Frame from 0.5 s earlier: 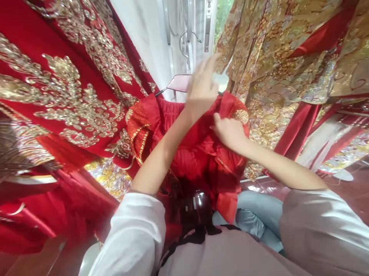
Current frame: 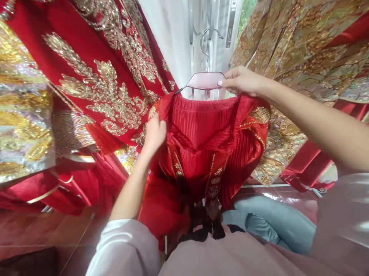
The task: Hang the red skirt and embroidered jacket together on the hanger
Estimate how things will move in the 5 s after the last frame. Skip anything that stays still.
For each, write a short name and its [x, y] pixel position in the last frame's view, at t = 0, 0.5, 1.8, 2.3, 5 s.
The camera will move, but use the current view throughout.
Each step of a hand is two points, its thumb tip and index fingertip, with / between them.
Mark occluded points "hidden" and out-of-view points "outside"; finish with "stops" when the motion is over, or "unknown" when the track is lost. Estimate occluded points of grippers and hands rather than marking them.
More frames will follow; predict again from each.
left hand: [163, 122]/[167, 121] [142, 43]/[138, 43] [176, 92]/[176, 99] [186, 96]/[176, 101] [175, 90]/[173, 101]
right hand: [216, 88]/[227, 89] [217, 89]/[230, 90] [251, 94]/[250, 95] [251, 70]/[245, 82] [257, 85]/[255, 96]

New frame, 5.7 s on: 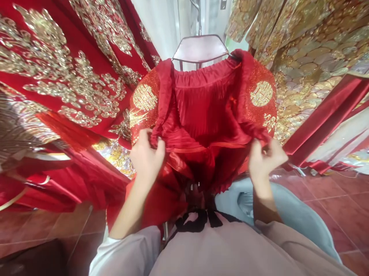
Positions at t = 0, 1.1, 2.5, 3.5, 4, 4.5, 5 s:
red pleated skirt with gold embroidery: [203, 130] [203, 122] [204, 131] stops
left hand: [159, 139]/[154, 133] [202, 168]/[203, 171] [201, 170]/[201, 175] [202, 170]/[203, 175] [197, 167]/[196, 169] [196, 163]/[196, 164] [196, 162]/[194, 164]
right hand: [253, 142]/[249, 150] [199, 167]/[202, 169] [200, 169]/[201, 175] [201, 166]/[201, 171] [197, 159]/[197, 163] [196, 161]/[197, 165] [199, 141]/[197, 149]

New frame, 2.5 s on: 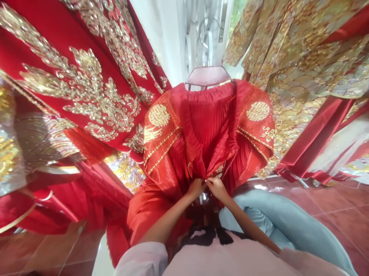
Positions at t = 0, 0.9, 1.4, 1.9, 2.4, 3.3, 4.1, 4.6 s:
left hand: [207, 182]/[206, 187] [207, 181]/[208, 186] [202, 178]/[202, 180] [201, 174]/[201, 175] [201, 173]/[200, 176] [206, 175]/[204, 179] [203, 169]/[201, 171] [207, 154]/[208, 159]
right hand: [206, 180]/[207, 187] [208, 177]/[208, 182] [205, 169]/[204, 173] [203, 172]/[204, 176] [207, 152]/[205, 160] [212, 146]/[210, 132] [211, 154]/[208, 153] [212, 158]/[209, 159]

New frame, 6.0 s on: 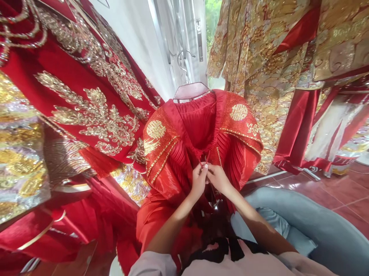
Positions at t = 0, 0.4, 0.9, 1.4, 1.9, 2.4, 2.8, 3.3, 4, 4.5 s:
left hand: [207, 164]/[209, 165] [203, 165]/[207, 169] [202, 165]/[201, 170] [201, 164]/[201, 169] [203, 166]/[201, 167] [193, 152]/[187, 152] [171, 141]/[171, 144] [181, 151]/[182, 153] [150, 116]/[152, 118] [203, 118]/[197, 128]
right hand: [203, 169]/[202, 176] [204, 174]/[203, 176] [202, 163]/[208, 160] [202, 160]/[199, 162] [201, 163]/[201, 161] [224, 143]/[224, 141] [249, 113]/[245, 107] [214, 127]/[216, 131] [221, 112]/[225, 119] [200, 125]/[196, 120]

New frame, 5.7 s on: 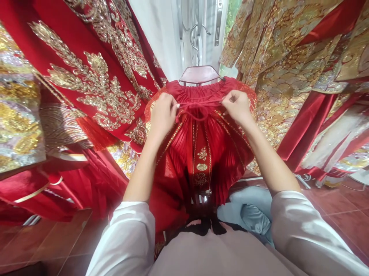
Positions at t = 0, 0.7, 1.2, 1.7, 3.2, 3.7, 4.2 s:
red pleated skirt with gold embroidery: [200, 140] [200, 138] [199, 135] [212, 133] stops
red jacket with gold embroidery: [167, 207] [167, 207] [167, 207] [151, 213] [111, 156] [117, 146] [121, 131]
left hand: [177, 105]/[174, 108] [177, 100]/[175, 109] [161, 127]/[162, 127] [137, 191]/[136, 198] [68, 108]/[73, 103] [107, 124]/[108, 120] [138, 118]/[137, 114]
right hand: [221, 99]/[226, 102] [225, 99]/[232, 100] [231, 101]/[231, 100] [188, 132]/[187, 134] [143, 132]/[146, 126] [144, 106]/[151, 107] [174, 68]/[172, 74]

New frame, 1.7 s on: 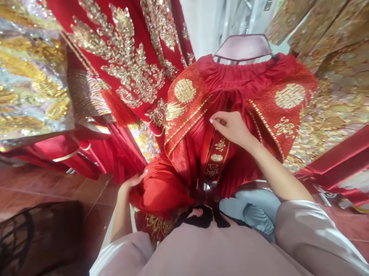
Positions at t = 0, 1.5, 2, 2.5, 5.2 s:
red jacket with gold embroidery: [160, 192] [141, 141] [149, 133] [157, 118] [203, 122]
left hand: [150, 169]/[149, 175] [92, 76]/[98, 70] [130, 100]/[131, 96] [161, 97]/[160, 93] [280, 38]/[277, 42]
right hand: [212, 122]/[210, 124] [163, 114]/[166, 108] [167, 85]/[175, 87] [210, 38]/[206, 46] [282, 57]/[276, 70]

